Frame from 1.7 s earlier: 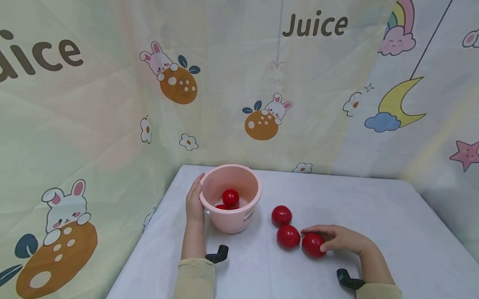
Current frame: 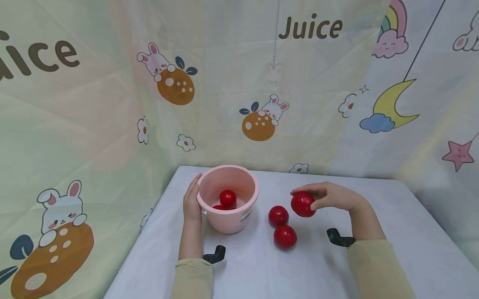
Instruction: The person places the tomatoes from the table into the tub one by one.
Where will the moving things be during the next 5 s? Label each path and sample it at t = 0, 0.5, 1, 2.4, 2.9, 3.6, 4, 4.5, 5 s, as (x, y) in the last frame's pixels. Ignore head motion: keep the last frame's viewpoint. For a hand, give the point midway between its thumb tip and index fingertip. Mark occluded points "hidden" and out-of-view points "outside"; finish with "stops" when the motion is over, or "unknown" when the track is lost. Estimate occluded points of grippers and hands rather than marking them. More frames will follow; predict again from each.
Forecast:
red tomato: (303, 203) (288, 191) (267, 184) (229, 186) (226, 192) (240, 198) stops
right hand: (303, 201) (287, 189) (265, 181) (224, 186) (223, 193) (225, 193) (221, 190) (234, 180) (255, 179)

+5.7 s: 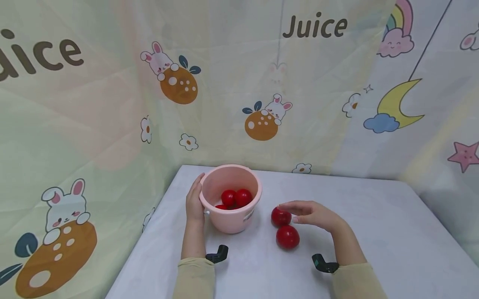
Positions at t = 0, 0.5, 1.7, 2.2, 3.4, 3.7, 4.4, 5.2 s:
red tomato: (287, 238) (287, 238) (290, 238) (290, 227) (269, 184) (257, 180) (233, 181) (227, 199)
right hand: (287, 214) (291, 230) (291, 234) (291, 224) (272, 179) (260, 176) (234, 176) (223, 192)

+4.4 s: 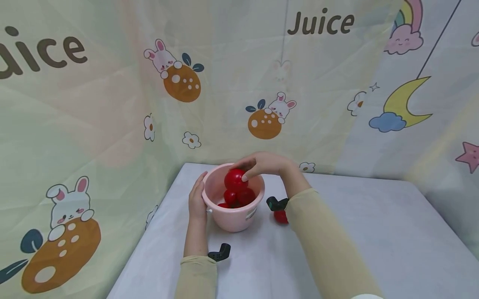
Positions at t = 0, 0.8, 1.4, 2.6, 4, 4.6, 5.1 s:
red tomato: (236, 180) (229, 198) (223, 195) stops
red tomato: (281, 216) (281, 216) (281, 216) (281, 216) (284, 212) (287, 192) (287, 174)
right hand: (236, 175) (225, 191) (230, 182) (285, 190) (284, 208) (288, 189) (288, 171)

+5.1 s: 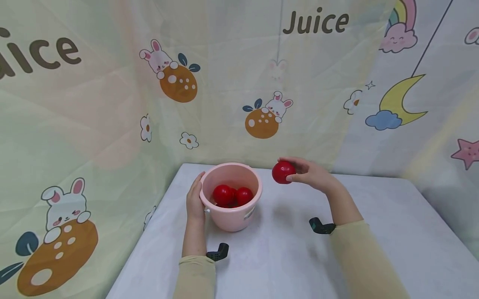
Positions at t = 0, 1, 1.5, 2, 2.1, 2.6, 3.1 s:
red tomato: (284, 173) (253, 164) (236, 170) (227, 185) (226, 189) (225, 202) (224, 204)
right hand: (284, 170) (252, 162) (235, 169) (225, 188) (224, 191) (222, 194) (230, 191)

